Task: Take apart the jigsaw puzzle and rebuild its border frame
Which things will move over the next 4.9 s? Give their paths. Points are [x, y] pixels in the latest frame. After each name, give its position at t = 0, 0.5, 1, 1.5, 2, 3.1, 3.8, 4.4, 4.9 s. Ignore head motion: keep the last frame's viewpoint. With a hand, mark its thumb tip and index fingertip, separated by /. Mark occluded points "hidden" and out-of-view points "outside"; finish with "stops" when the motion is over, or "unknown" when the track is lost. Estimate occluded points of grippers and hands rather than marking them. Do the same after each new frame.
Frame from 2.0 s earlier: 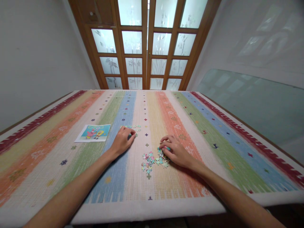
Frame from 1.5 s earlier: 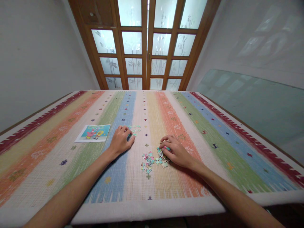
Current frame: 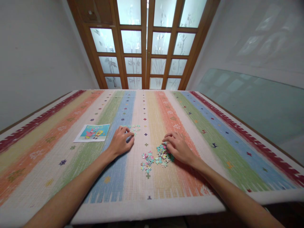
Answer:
turquoise puzzle piece: hidden hidden hidden hidden hidden [154, 153] [134, 134] stops
left hand: [133, 138]/[135, 137] [146, 150]/[150, 147] [154, 165]/[159, 156] [154, 163]/[157, 156] [152, 157]/[155, 151] [153, 155]/[154, 152] [139, 141]/[140, 140] [139, 141]/[143, 139] [138, 141]/[141, 135]
right hand: [168, 143]/[162, 144] [164, 148]/[161, 147] [163, 154]/[160, 148] [165, 147]/[164, 148] [163, 147]/[161, 146] [158, 153]/[158, 155] [162, 148]/[161, 151] [162, 148]/[161, 151] [167, 141]/[166, 143]

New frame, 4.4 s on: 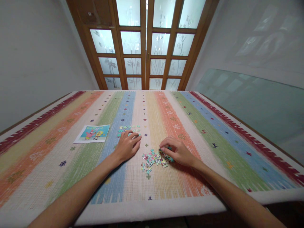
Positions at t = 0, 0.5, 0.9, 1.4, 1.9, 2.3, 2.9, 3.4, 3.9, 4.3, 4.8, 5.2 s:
green and turquoise puzzle piece: hidden hidden hidden hidden hidden [159, 147] [157, 145] [155, 143] [153, 141] hidden hidden hidden
left hand: [139, 142]/[143, 139] [138, 142]/[142, 136] [138, 141]/[141, 134] [151, 157]/[156, 152] [152, 158]/[157, 155] [150, 154]/[155, 151] [152, 159]/[160, 152] [153, 157]/[158, 149] [153, 159]/[157, 150] [146, 155]/[149, 148] [128, 152]/[130, 144] [120, 147]/[120, 147]
right hand: [163, 148]/[161, 151] [167, 141]/[166, 144] [169, 142]/[165, 141] [166, 143]/[167, 144] [165, 147]/[165, 147] [162, 147]/[161, 148] [164, 152]/[157, 154] [162, 154]/[156, 155] [162, 154]/[156, 155] [163, 154]/[156, 156] stops

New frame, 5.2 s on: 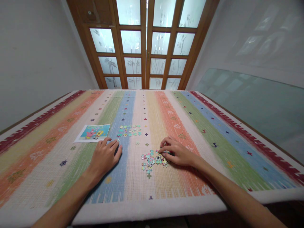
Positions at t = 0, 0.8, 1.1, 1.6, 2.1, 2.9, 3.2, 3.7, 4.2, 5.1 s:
pale green puzzle piece: [137, 144] [137, 144] hidden hidden hidden [125, 140] stops
turquoise puzzle piece: hidden hidden hidden hidden hidden hidden hidden [171, 148] [167, 148] [131, 139]
left hand: [121, 147]/[120, 147] [135, 159]/[139, 149] [136, 161]/[140, 149] [136, 160]/[140, 147] [129, 152]/[131, 146] [125, 149]/[125, 145] [128, 150]/[130, 148] [153, 156]/[157, 153] [165, 150]/[165, 149] [130, 138]/[129, 140]
right hand: [163, 154]/[159, 156] [163, 154]/[159, 156] [163, 155]/[159, 156] [163, 155]/[158, 156] [163, 155]/[159, 156] [165, 150]/[161, 151] [173, 144]/[170, 145] [173, 148]/[172, 148] [173, 148]/[174, 149] [168, 147]/[167, 148]

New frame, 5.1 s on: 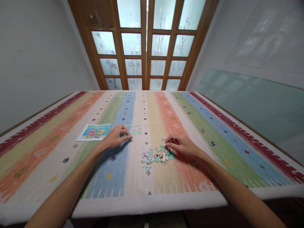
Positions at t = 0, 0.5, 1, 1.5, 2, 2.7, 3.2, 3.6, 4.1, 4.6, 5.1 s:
left hand: [130, 137]/[129, 139] [129, 137]/[127, 139] [137, 141]/[136, 142] [151, 154]/[154, 152] [154, 158]/[160, 153] [156, 158]/[160, 154] [160, 162]/[163, 152] [159, 160]/[162, 151] [160, 163]/[164, 154] [160, 164]/[166, 155] [158, 161]/[160, 156]
right hand: [167, 145]/[166, 147] [170, 145]/[167, 145] [168, 146]/[167, 147] [168, 143]/[167, 144] [171, 145]/[169, 146] [168, 146]/[165, 146] [169, 141]/[167, 141] [169, 141]/[166, 142] [170, 141]/[166, 142] [169, 147]/[167, 149] [169, 151]/[170, 152]

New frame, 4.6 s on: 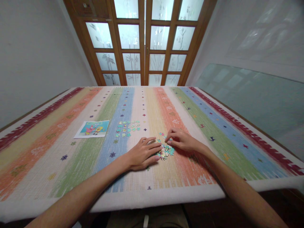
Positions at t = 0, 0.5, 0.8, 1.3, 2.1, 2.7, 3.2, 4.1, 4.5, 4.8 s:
turquoise puzzle piece: hidden hidden hidden hidden hidden hidden [156, 153] [134, 134] stops
left hand: [159, 159]/[165, 150] [157, 156]/[160, 152] [155, 155]/[157, 153] [154, 156]/[157, 153] [153, 149]/[156, 146] [156, 160]/[157, 156] [156, 154]/[156, 155] [134, 134]/[133, 135] [144, 142]/[144, 143] [151, 157]/[150, 156]
right hand: [168, 142]/[166, 144] [168, 146]/[169, 147] [168, 142]/[169, 144] [164, 154]/[163, 151] [166, 154]/[164, 153] [169, 156]/[168, 153] [169, 155]/[169, 153] [168, 152]/[170, 152] [167, 147]/[166, 148] [165, 159]/[166, 157]

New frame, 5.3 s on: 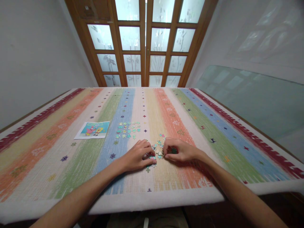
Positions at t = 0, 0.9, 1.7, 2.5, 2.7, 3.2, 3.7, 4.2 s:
turquoise puzzle piece: [155, 158] [140, 136] stops
left hand: [158, 162]/[154, 159] [138, 134]/[138, 136] [135, 137]/[134, 137] [152, 157]/[152, 158] [152, 157]/[153, 158] [153, 158]/[153, 158] [153, 157]/[157, 157] [156, 158]/[160, 157]
right hand: [166, 157]/[167, 156] [159, 151]/[158, 154] [163, 147]/[161, 149] [164, 156]/[162, 156] [165, 156]/[164, 155] [163, 154]/[165, 155] [162, 150]/[165, 152] [164, 156]/[167, 155]

